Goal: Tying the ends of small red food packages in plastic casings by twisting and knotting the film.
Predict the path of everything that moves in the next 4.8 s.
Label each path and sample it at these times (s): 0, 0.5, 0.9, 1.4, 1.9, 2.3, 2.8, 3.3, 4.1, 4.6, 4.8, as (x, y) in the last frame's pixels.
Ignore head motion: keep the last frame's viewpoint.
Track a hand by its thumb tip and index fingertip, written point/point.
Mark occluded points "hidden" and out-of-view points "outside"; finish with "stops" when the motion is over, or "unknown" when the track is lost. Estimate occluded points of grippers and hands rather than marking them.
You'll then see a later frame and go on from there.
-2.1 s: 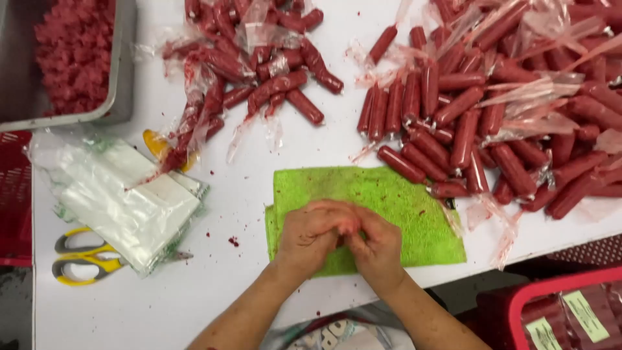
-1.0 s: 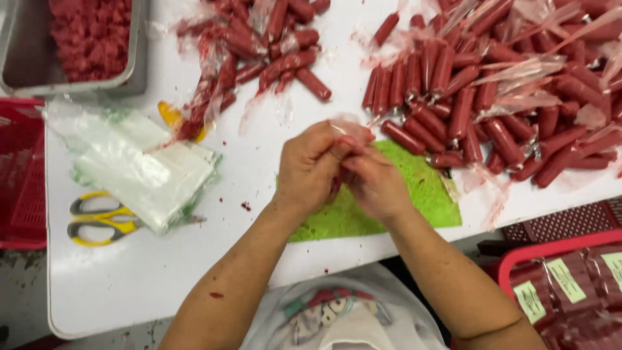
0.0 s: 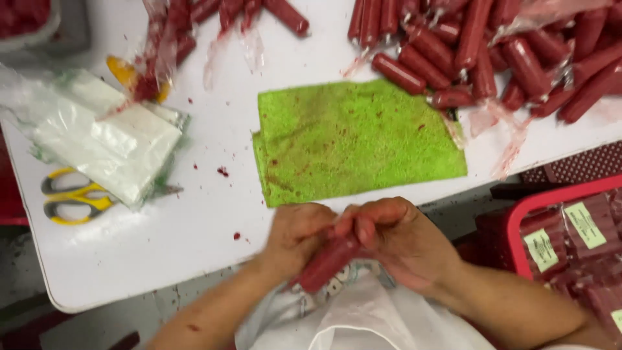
red sausage in plastic casing: (327, 262) (343, 177) (341, 174) (351, 157) hidden hidden hidden hidden hidden hidden hidden
red sausage in plastic casing: (287, 15) (287, 15) (287, 15) (287, 15) (266, 2) (316, 168) (321, 201) (325, 231) (332, 170) (329, 170) (342, 164)
left hand: (331, 227)/(340, 227) (317, 166)/(319, 158) (344, 175)/(334, 166) (351, 154)/(355, 164) (277, 44)/(280, 26) (308, 167)/(293, 127) (303, 229)/(308, 245) (317, 272)/(326, 272) (344, 184)/(320, 174) (350, 176)/(334, 146) (348, 160)/(329, 151)
right hand: (360, 231)/(353, 232) (335, 169)/(334, 181) (353, 172)/(340, 165) (329, 154)/(343, 152) (400, 56)/(389, 48) (321, 131)/(311, 143) (337, 199)/(330, 204) (354, 257)/(344, 275) (350, 179)/(328, 166) (333, 175)/(326, 170) (338, 164)/(331, 159)

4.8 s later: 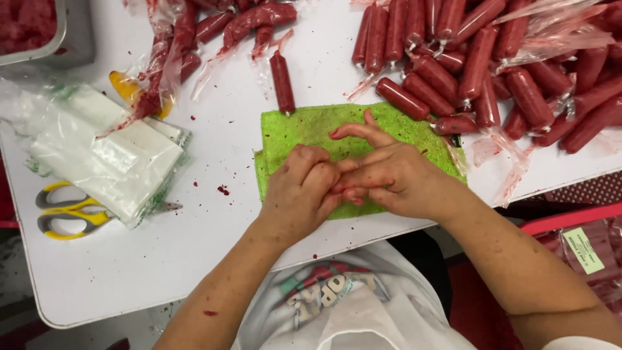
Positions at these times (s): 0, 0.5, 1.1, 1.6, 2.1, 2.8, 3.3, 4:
red sausage in plastic casing: (345, 192) (340, 166) hidden hidden hidden hidden hidden hidden
red sausage in plastic casing: (259, 18) (259, 18) (259, 18) (259, 18) (247, 2) (303, 189) (309, 196) (174, 206)
left hand: (351, 187)/(332, 178) (334, 169)/(331, 147) (291, 73)/(293, 91) outside (267, 36)/(264, 31) (244, 132)/(254, 65) (314, 210)/(300, 215) (176, 220)/(183, 160)
right hand: (342, 196)/(335, 190) (334, 173)/(358, 147) (366, 121)/(356, 123) outside (265, 83)/(254, 13) (309, 126)/(300, 148) (332, 197)/(321, 190) (170, 212)/(191, 213)

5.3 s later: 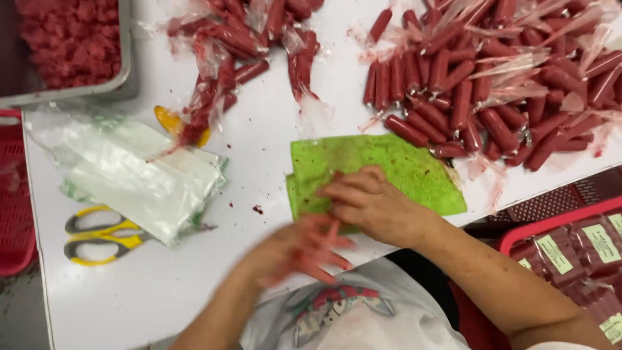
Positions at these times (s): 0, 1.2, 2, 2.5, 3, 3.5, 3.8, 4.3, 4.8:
red sausage in plastic casing: (336, 199) (381, 201) (387, 195) (465, 55) hidden hidden hidden hidden hidden
red sausage in plastic casing: (306, 60) (306, 60) (306, 60) (310, 40) (321, 111) (336, 201) (346, 197) (362, 213) (365, 268)
red sausage in plastic casing: (294, 72) (294, 72) (294, 72) (305, 45) (297, 112) (287, 184) stops
left hand: (324, 244)/(343, 226) (400, 229)/(379, 195) (368, 210)/(379, 197) (343, 66)/(342, 38) (308, 117)/(311, 125) (325, 105)/(304, 30) (367, 178)/(365, 132) (322, 244)/(338, 235) (354, 296)/(377, 294)
right hand: (341, 219)/(332, 212) (390, 206)/(378, 214) (371, 198)/(369, 187) (453, 70)/(455, 77) (339, 140)/(333, 102) (364, 153)/(366, 160) (356, 169)/(346, 177) (356, 224)/(354, 218) (402, 284)/(387, 300)

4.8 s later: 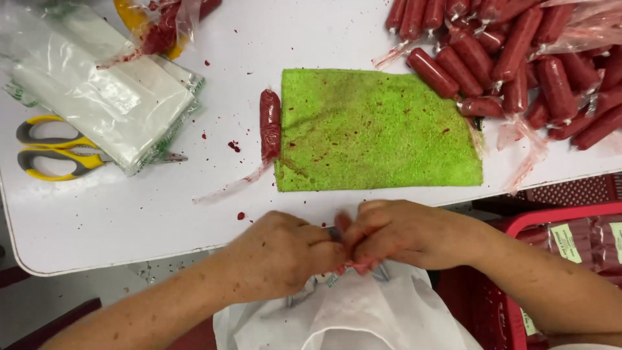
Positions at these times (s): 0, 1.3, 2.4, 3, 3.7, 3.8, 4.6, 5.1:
red sausage in plastic casing: (345, 228) (361, 163) (361, 153) (358, 164) hidden hidden hidden hidden
red sausage in plastic casing: (270, 124) (270, 124) (270, 124) (269, 117) (267, 109) (265, 117) (373, 108) (360, 142)
left hand: (322, 258)/(347, 261) (374, 189)/(369, 140) (344, 179)/(313, 125) (331, 102)/(341, 106) (150, 157)/(122, 120) (164, 167)/(135, 127) (378, 89)/(396, 73) (277, 186)/(304, 194)
right hand: (374, 260)/(356, 270) (379, 155)/(366, 168) (340, 160)/(377, 133) (362, 139)/(349, 144) (262, 167)/(246, 167) (252, 168)/(241, 172) (402, 95)/(381, 89) (343, 186)/(342, 182)

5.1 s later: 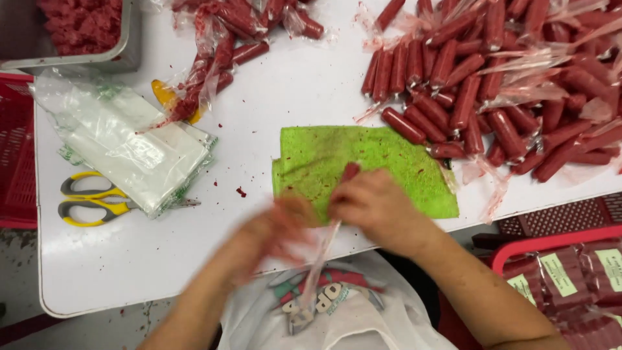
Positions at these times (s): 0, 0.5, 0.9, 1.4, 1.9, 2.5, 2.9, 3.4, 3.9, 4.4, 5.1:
red sausage in plastic casing: (347, 180) (331, 240) (330, 178) (333, 186) (331, 175) hidden hidden hidden hidden hidden hidden
red sausage in plastic casing: hidden hidden hidden (220, 50) (220, 50) (226, 51) (321, 148) (346, 198) (322, 272) (340, 193) (350, 173)
left hand: (279, 218)/(302, 225) (340, 224)/(345, 224) (333, 197)/(341, 192) (345, 191)/(325, 187) (339, 175)/(345, 175) (224, 68)/(213, 68) (317, 124)/(326, 105) (249, 221)/(297, 238) (322, 252)/(326, 255) (324, 186)/(327, 180) (351, 175)/(361, 174)
right hand: (334, 217)/(334, 214) (358, 224)/(363, 221) (347, 191)/(347, 184) (343, 195)/(335, 186) (331, 176)/(335, 178) (384, 103)/(397, 49) (328, 117)/(316, 139) (336, 239)/(326, 241) (364, 238)/(363, 268) (343, 189)/(339, 198) (347, 172)/(352, 154)

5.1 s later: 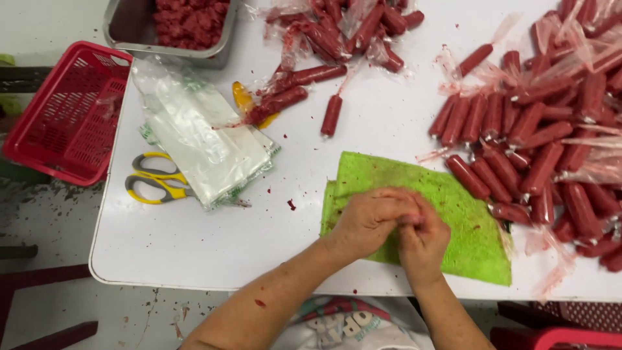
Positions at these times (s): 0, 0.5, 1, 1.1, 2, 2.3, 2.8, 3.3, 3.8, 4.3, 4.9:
red sausage in plastic casing: (317, 74) (324, 76) (396, 205) (391, 214) (300, 239) (252, 198) (178, 184) (340, 238) (415, 258) (415, 236) (427, 229)
left hand: (410, 223)/(421, 225) (325, 82)/(322, 74) (376, 219)/(383, 188) (395, 224)/(385, 183) (301, 245)/(316, 213) (277, 215)/(281, 168) (191, 177)/(195, 177) (333, 234)/(337, 246) (385, 292)/(388, 303) (408, 244)/(405, 250) (409, 253)/(384, 215)
right hand: (401, 215)/(408, 198) (441, 158)/(448, 139) (412, 170)/(394, 153) (427, 173)/(410, 149) (338, 215)/(330, 220) (279, 196)/(277, 197) (182, 16)/(136, 13) (377, 239)/(363, 239) (429, 291)/(407, 294) (438, 248)/(426, 254) (401, 225)/(405, 216)

